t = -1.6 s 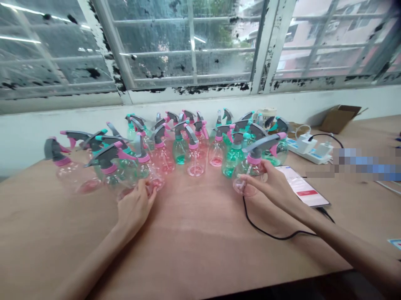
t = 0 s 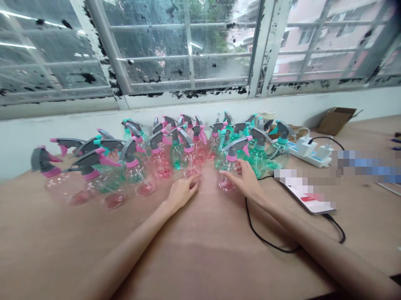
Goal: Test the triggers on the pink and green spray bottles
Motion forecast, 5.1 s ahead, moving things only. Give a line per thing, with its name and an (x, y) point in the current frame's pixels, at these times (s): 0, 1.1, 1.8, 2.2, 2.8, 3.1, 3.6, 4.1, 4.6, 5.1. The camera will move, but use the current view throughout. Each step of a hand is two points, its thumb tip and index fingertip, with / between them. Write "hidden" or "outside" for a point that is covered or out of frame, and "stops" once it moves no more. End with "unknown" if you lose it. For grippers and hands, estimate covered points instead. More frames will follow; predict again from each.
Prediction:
pink spray bottle with grey head: (229, 169) (217, 182) (201, 209) (201, 214) (177, 204) (180, 202) (180, 201) (181, 200) stops
left hand: (196, 184)/(199, 175) (180, 206)/(179, 209) (203, 238)/(197, 203) (181, 220)/(185, 189) (185, 183)/(189, 176) (189, 185)/(195, 172) (187, 183)/(187, 188) (188, 183)/(191, 177) (190, 182)/(187, 186) (193, 186)/(195, 172)
right hand: (223, 173)/(230, 161) (213, 197)/(220, 170) (197, 219)/(194, 169) (186, 224)/(187, 187) (186, 244)/(190, 199) (206, 206)/(203, 188) (203, 204)/(200, 188) stops

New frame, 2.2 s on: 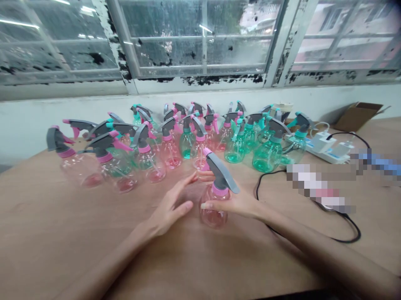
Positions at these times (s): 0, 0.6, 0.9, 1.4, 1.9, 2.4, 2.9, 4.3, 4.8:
pink spray bottle with grey head: (217, 200) (193, 188) (197, 184) (200, 177) (201, 177) (200, 177) (201, 179) (198, 184) (197, 181)
left hand: (196, 205)/(198, 176) (201, 169)/(205, 162) (206, 171)/(211, 159) (203, 169)/(203, 174) (204, 169)/(206, 163) (207, 169)/(203, 172) (208, 173)/(210, 159) (209, 176)/(213, 167) (210, 171)/(212, 161)
right hand: (203, 208)/(202, 174) (198, 228)/(202, 186) (217, 194)/(213, 176) (213, 192)/(210, 177) stops

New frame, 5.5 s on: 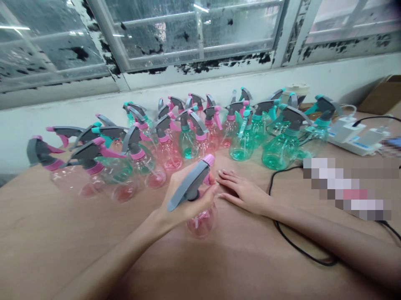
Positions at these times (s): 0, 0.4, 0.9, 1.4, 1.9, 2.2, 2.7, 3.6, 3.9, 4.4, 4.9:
pink spray bottle with grey head: (199, 208) (200, 202) (207, 209) (220, 190) (250, 152) (249, 136) stops
green spray bottle with grey head: (242, 142) (242, 142) (243, 139) (256, 168) (296, 202) (311, 207) (296, 208) (311, 226) (312, 225) (279, 203) (240, 176)
left hand: (217, 185)/(213, 185) (208, 179)/(208, 163) (205, 200)/(188, 160) (224, 200)/(208, 174) (254, 158)/(237, 142) (252, 154)/(235, 133) (243, 182)/(252, 182) (289, 211)/(284, 193) (287, 214)/(285, 198) (210, 184)/(213, 183) (218, 200)/(224, 203)
right hand: (220, 197)/(214, 180) (224, 188)/(219, 177) (236, 137)/(251, 122) (246, 170)/(255, 154) (284, 206)/(299, 182) (297, 218)/(298, 173) (280, 226)/(288, 184) (301, 221)/(275, 162) (290, 188)/(282, 173) (261, 176)/(252, 165) (235, 155)/(231, 152)

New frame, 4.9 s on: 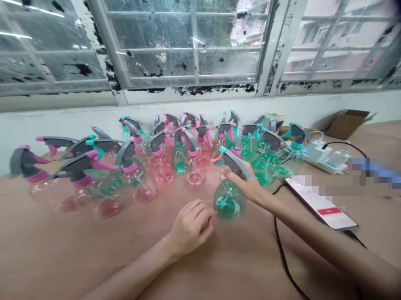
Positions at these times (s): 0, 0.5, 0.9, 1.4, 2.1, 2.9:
left hand: (209, 216)/(215, 219) (219, 233)/(225, 231) (213, 222)/(213, 210) (213, 222)/(214, 210) (207, 210)/(207, 197) (209, 212)/(208, 196)
right hand: (225, 172)/(222, 169) (223, 167)/(229, 172) (225, 166)/(233, 171) (230, 166)/(238, 176) (226, 169)/(231, 172) (223, 178)/(226, 175)

